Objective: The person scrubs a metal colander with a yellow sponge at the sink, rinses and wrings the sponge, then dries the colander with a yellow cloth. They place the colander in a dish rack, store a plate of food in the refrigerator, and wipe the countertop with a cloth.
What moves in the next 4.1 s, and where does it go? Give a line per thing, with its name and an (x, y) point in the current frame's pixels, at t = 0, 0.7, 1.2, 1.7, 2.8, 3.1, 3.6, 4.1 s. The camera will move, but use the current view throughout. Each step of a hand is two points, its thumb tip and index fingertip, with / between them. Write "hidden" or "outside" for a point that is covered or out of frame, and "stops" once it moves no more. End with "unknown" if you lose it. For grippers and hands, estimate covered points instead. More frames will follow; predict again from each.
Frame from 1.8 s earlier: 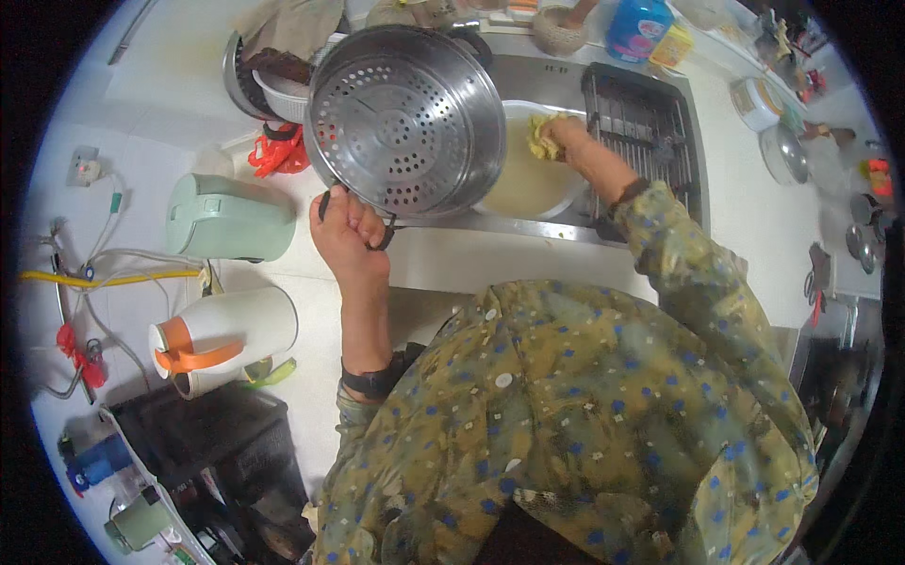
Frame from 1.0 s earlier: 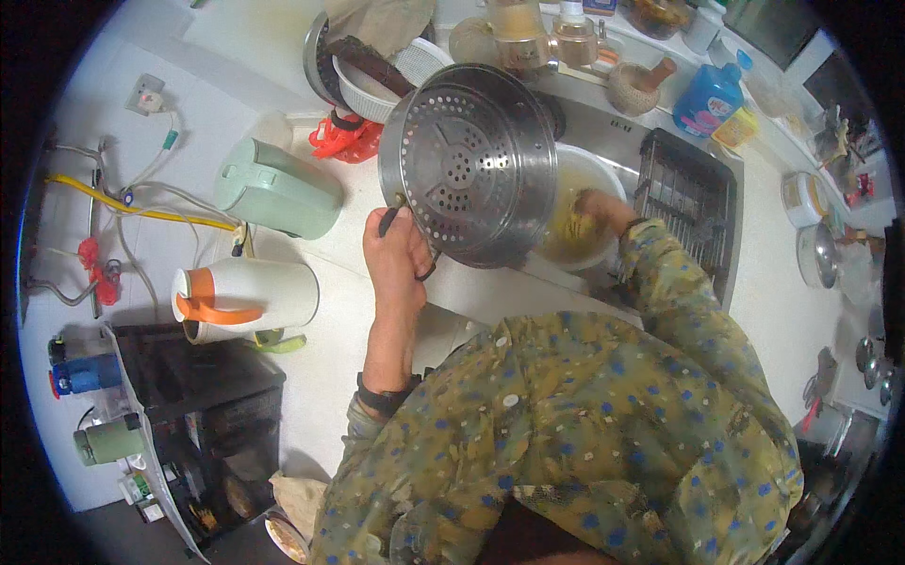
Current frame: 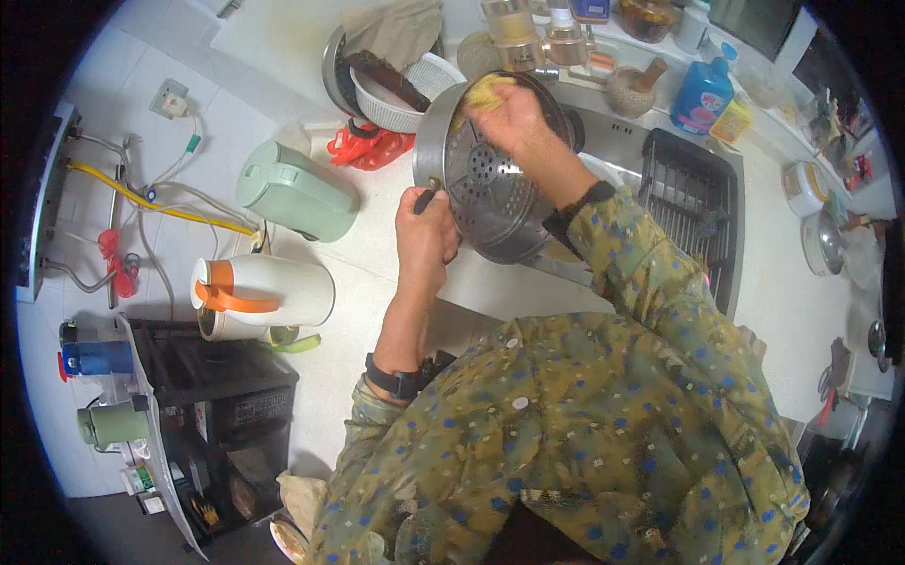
yellow dishcloth: (485, 95) (448, 173) (529, 140) (546, 149) (465, 160) (520, 138) (522, 211) (485, 109)
left hand: (443, 192)/(435, 200) (439, 194)/(430, 207) (438, 192)/(428, 204) (446, 193)/(438, 200) (413, 215)/(404, 228) (423, 215)/(416, 231) (426, 209)/(416, 225) (437, 212)/(428, 224)
right hand: (493, 84)/(475, 77) (444, 188)/(432, 182) (523, 160)/(521, 151) (557, 186)/(546, 172) (463, 197)/(454, 156) (506, 168)/(515, 131) (507, 231)/(513, 222) (507, 83)/(476, 90)

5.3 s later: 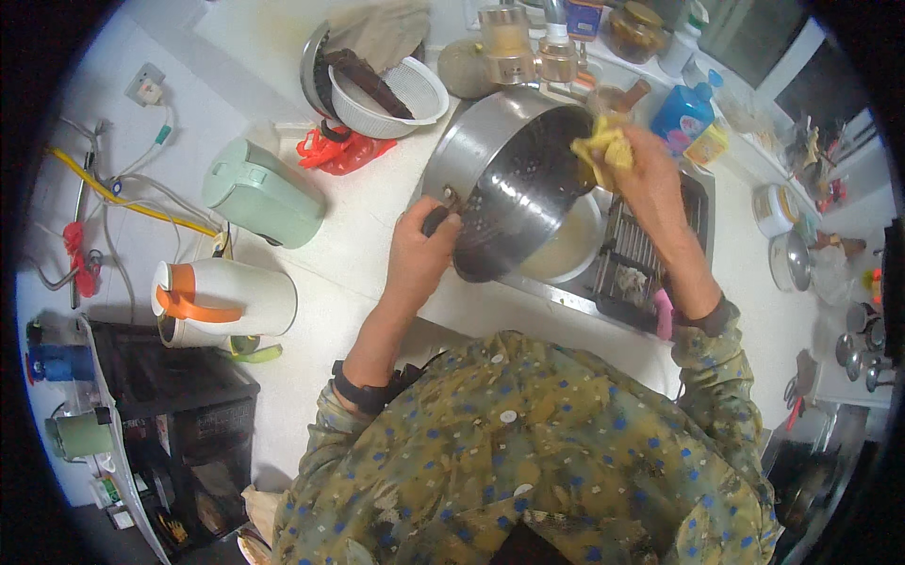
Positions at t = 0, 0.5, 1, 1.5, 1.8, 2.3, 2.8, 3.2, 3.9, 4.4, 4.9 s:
metal colander with black handles: (509, 181) (488, 187) (514, 186) (505, 190) (519, 196) (489, 240) (457, 247) (446, 255) (432, 250) (416, 198) (463, 222)
yellow dishcloth: (604, 147) (493, 149) (590, 129) (568, 136) (506, 177) (530, 208) (484, 211) (454, 217) (399, 289) (481, 163) (439, 182)
left hand: (457, 218)/(449, 224) (473, 240)/(463, 234) (445, 277)/(438, 269) (463, 267)/(455, 260) (480, 267)/(473, 257) (443, 265)/(447, 257) (401, 267)/(379, 257) (387, 267)/(347, 244) (325, 261)/(344, 258) (352, 192)/(371, 188) (398, 197)/(409, 187)
right hand: (605, 165)/(609, 133) (506, 164)/(497, 143) (582, 131)/(576, 140) (567, 152)/(563, 120) (507, 235)/(478, 207) (526, 227)/(517, 193) (482, 231)/(472, 193) (460, 241)/(443, 205) (419, 298)/(386, 285) (485, 195)/(470, 145) (462, 197)/(437, 158)

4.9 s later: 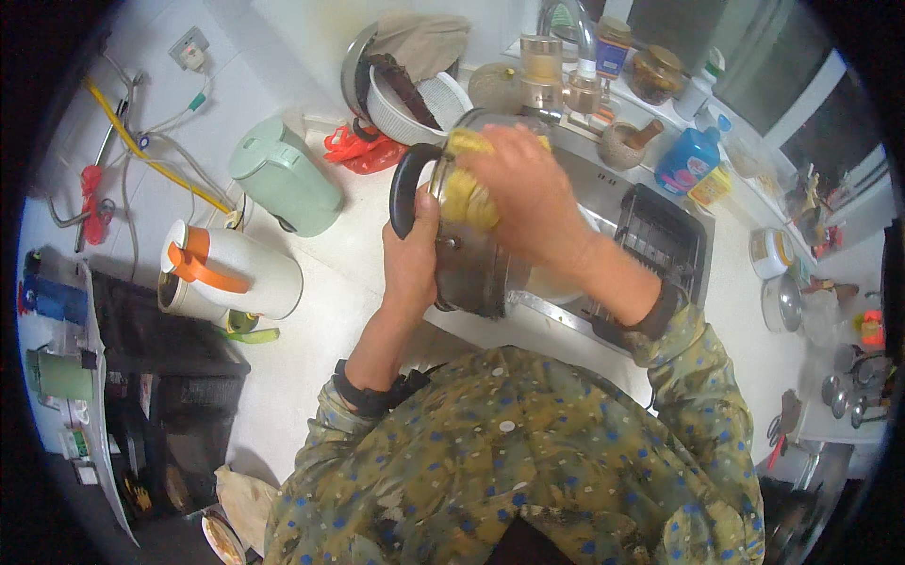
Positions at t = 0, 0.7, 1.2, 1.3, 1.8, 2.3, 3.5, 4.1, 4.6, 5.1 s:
metal colander with black handles: (484, 226) (481, 223) (455, 218) (451, 213) (434, 191) (445, 192) (441, 213) (433, 215) stops
yellow dishcloth: (470, 184) (533, 204) (554, 212) (553, 217) (522, 246) (473, 205) (511, 168) (480, 270) (469, 206) (517, 204)
left hand: (428, 193)/(437, 188) (381, 209)/(380, 191) (347, 223)/(358, 210) (347, 222)/(357, 210) (343, 214)/(348, 201) (361, 208)/(365, 196) (351, 226)/(354, 211) (341, 232)/(349, 217) stops
right hand: (487, 200)/(471, 162) (566, 190)/(542, 194) (556, 211)/(534, 207) (553, 216)/(532, 214) (522, 233)/(505, 228) (464, 221)/(470, 186) (518, 175)/(522, 157) (490, 292)/(474, 260) (472, 235)/(465, 206) (516, 213)/(518, 194)

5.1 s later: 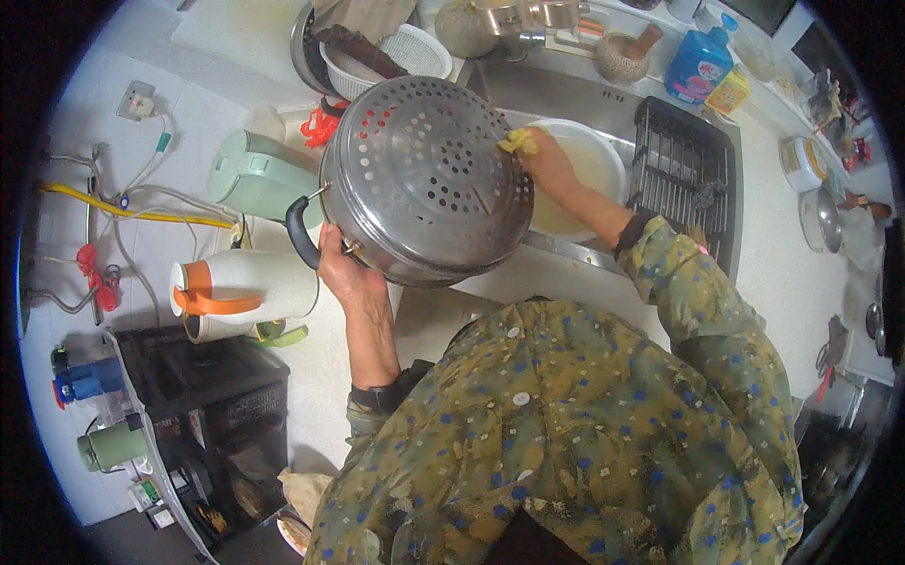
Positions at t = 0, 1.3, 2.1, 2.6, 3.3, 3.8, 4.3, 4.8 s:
metal colander with black handles: (427, 179) (410, 178) (403, 182) (408, 176) (392, 181) (396, 182) (515, 164) (671, 175)
yellow dishcloth: (519, 143) (558, 179) (561, 201) (577, 166) (582, 127) (587, 138) (559, 198) (565, 203)
left hand: (331, 226)/(336, 208) (313, 235)/(313, 217) (312, 247)/(314, 230) (317, 228)/(319, 214) (311, 228)/(300, 213) (322, 221)/(305, 208) (448, 190)/(441, 173) (664, 238)/(701, 217)
right hand: (519, 153)/(517, 131) (557, 182)/(561, 176) (563, 212)/(568, 205) (570, 154)/(563, 155) (585, 92)/(575, 101) (594, 99)/(585, 108) (546, 185)/(547, 172) (536, 220)/(537, 208)

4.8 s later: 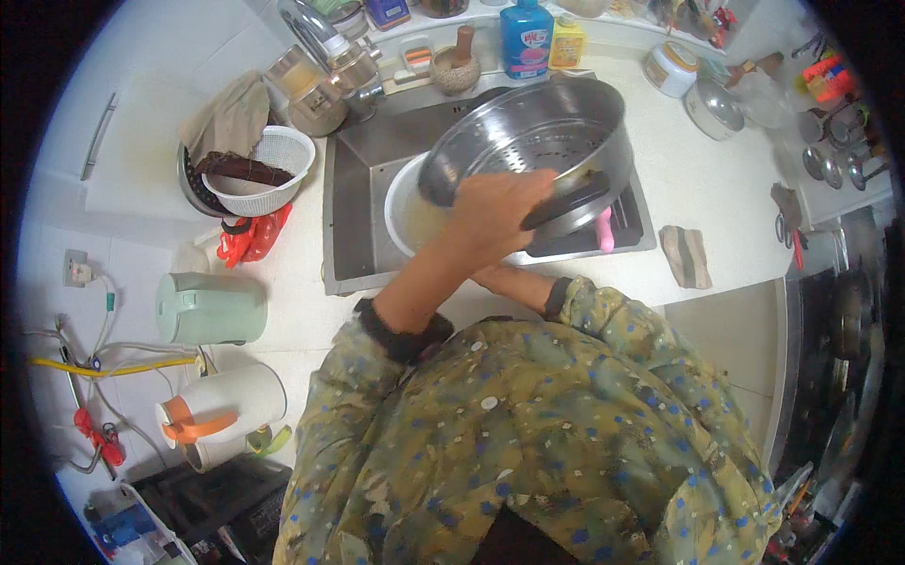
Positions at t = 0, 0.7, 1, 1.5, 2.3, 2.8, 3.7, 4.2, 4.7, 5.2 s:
metal colander with black handles: (526, 153) (589, 158) (576, 141) stops
yellow dishcloth: (459, 224) (465, 228) (461, 217) (456, 204) (454, 225) (406, 212) (428, 190) (398, 202) (426, 184) (414, 178)
left hand: (530, 215)/(550, 177) (603, 240)/(623, 208) (525, 201)/(528, 162) (362, 219)/(371, 217) (398, 218)/(404, 220) (387, 195)/(407, 188) (384, 197)/(401, 185) (406, 184)/(416, 177) (376, 198)/(384, 194) (402, 183)/(401, 172)
right hand: (438, 251)/(437, 240) (460, 240)/(452, 236) (467, 210)/(460, 205) (461, 190)/(463, 190) (444, 228)/(443, 220) (396, 213)/(392, 202) (456, 151)/(453, 165) (394, 185)/(406, 180) (451, 125)/(452, 139) (397, 142)/(396, 158)

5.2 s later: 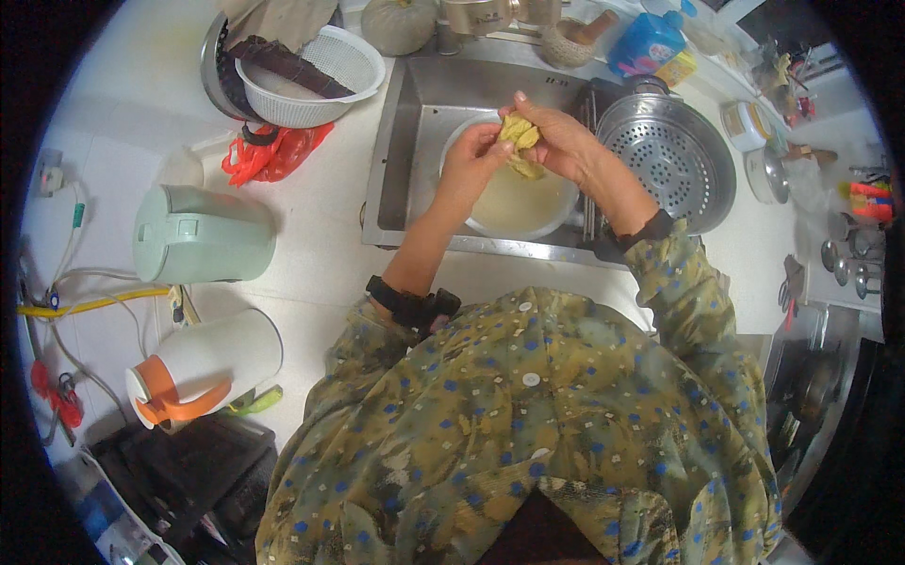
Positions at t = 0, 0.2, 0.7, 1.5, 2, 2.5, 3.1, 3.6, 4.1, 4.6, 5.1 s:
yellow dishcloth: (519, 143) (499, 146) (491, 139) (480, 136) (512, 144) (514, 126) (501, 168) (501, 174) (514, 136) (531, 137) (551, 117)
left hand: (505, 144)/(502, 130) (493, 138)/(489, 132) (440, 110)/(443, 106) (384, 107)/(391, 95) (436, 103)/(433, 93) (473, 122)/(469, 114) (479, 206)/(479, 204) (482, 208)/(486, 207) (488, 112)/(490, 105) (557, 79)/(561, 75) (538, 135)/(510, 65)
right hand: (515, 97)/(503, 112) (503, 127)/(497, 125) (533, 137)/(519, 119) (584, 131)/(564, 121) (578, 104)/(579, 101) (564, 113)/(572, 111) (504, 193)/(502, 197) (505, 197)/(505, 197) (547, 114)/(544, 119) (548, 98)/(550, 84) (550, 89)/(544, 79)

